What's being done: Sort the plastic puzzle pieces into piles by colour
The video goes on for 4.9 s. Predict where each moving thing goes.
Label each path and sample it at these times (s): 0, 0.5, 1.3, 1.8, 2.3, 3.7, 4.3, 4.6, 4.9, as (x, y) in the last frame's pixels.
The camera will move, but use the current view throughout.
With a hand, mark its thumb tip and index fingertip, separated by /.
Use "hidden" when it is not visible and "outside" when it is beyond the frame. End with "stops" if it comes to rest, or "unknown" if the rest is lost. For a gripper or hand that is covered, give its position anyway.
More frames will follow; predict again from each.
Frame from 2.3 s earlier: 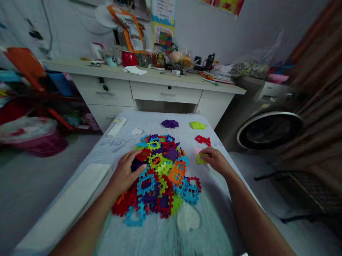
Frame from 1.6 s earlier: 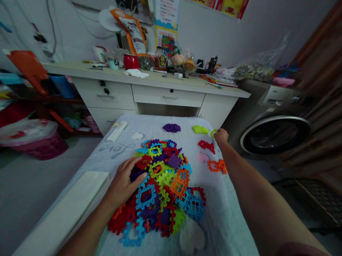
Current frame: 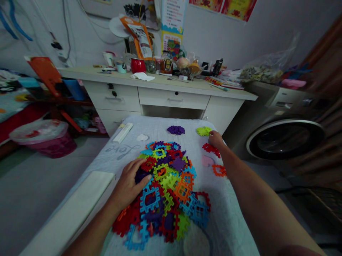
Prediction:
solid purple puzzle piece: (178, 164) (178, 164) (181, 162) (185, 143) hidden (179, 130) (179, 130) (179, 130) hidden
purple frame puzzle piece: hidden hidden hidden hidden hidden (175, 146) (186, 133) (190, 129) (182, 129)
right hand: (212, 138)/(209, 133) (204, 143)/(199, 139) (184, 162)/(182, 158) (186, 142)/(191, 142) unknown

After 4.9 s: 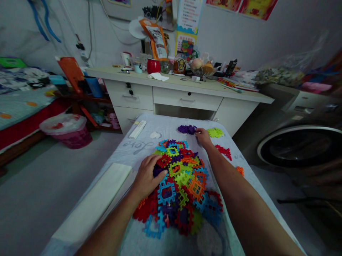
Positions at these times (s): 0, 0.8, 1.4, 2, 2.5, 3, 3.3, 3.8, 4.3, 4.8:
red frame puzzle piece: hidden (185, 146) (213, 144) (224, 152) (224, 152) (224, 152) (224, 152) (224, 152) hidden hidden
red frame puzzle piece: hidden hidden hidden hidden hidden (190, 148) (199, 147) (227, 143) (225, 150) (225, 150)
right hand: (197, 134)/(195, 131) (184, 151)/(181, 143) (217, 142)/(214, 141) (233, 149)/(228, 145) (197, 152)/(194, 150) (190, 154)/(186, 149) (203, 144)/(201, 143) (232, 145)/(228, 143) (230, 148)/(227, 146) (201, 151)/(198, 149)

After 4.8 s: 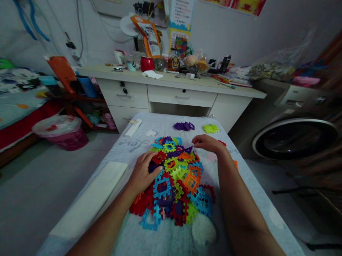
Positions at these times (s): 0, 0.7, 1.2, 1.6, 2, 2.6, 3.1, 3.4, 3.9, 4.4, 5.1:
purple lattice puzzle piece: (188, 150) (190, 146) (191, 135) (196, 131) (195, 130) (191, 128) stops
small blue puzzle piece: hidden hidden hidden (176, 140) (176, 140) (176, 140) (176, 140) (176, 140) (178, 140) (192, 140) (236, 190)
right hand: (196, 147)/(193, 145) (194, 144)/(193, 146) (196, 134)/(197, 134) (196, 130)/(196, 127) (195, 133)/(194, 129) (192, 135)/(189, 129) (189, 136)/(188, 130) (185, 137)/(183, 133) (182, 141)/(181, 138) (197, 140)/(197, 139) (247, 189)/(240, 184)

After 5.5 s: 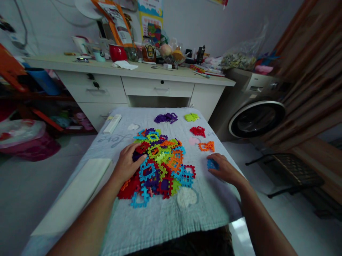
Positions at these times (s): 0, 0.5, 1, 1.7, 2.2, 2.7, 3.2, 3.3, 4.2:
orange puzzle piece: hidden hidden hidden hidden hidden (180, 150) (200, 144) (200, 145) (204, 146)
right hand: (211, 169)/(207, 159) (205, 153)/(206, 144) (203, 150)/(203, 143) (215, 170)/(210, 162) (183, 155)/(181, 149) (185, 151)/(182, 150) (204, 144)/(204, 143) (205, 144)/(203, 143) (192, 150)/(188, 147)

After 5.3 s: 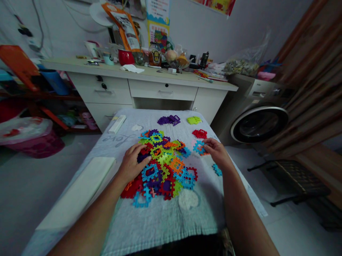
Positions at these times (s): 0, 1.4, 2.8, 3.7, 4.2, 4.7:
blue frame puzzle piece: (200, 147) (218, 168) (218, 168) (218, 168) (218, 168) hidden
blue puzzle piece: (186, 152) (184, 149) (175, 146) (212, 153) (222, 164) (217, 168)
right hand: (202, 146)/(202, 144) (182, 155)/(183, 144) (174, 153)/(173, 143) (210, 157)/(210, 148) (220, 168)/(221, 159) (215, 171)/(214, 162)

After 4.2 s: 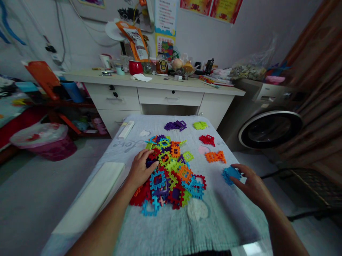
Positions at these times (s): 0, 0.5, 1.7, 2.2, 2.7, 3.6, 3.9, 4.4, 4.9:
blue puzzle piece: (233, 173) (228, 177) hidden (217, 166) stops
small lime green puzzle piece: (183, 143) (183, 143) (189, 133) (203, 124) (200, 125) (200, 125) (200, 125) (200, 125) hidden
lime green window puzzle piece: (188, 156) (188, 156) (188, 156) (188, 156) (188, 156) (187, 155) (189, 153) (197, 131) (200, 125)
right hand: (231, 176)/(230, 167) (224, 180)/(224, 170) (193, 135)/(194, 132) (206, 125)/(207, 123) (205, 120)/(206, 120) (188, 162)/(185, 154) (191, 158)/(187, 151) (199, 132)/(199, 131) (201, 121)/(203, 120)

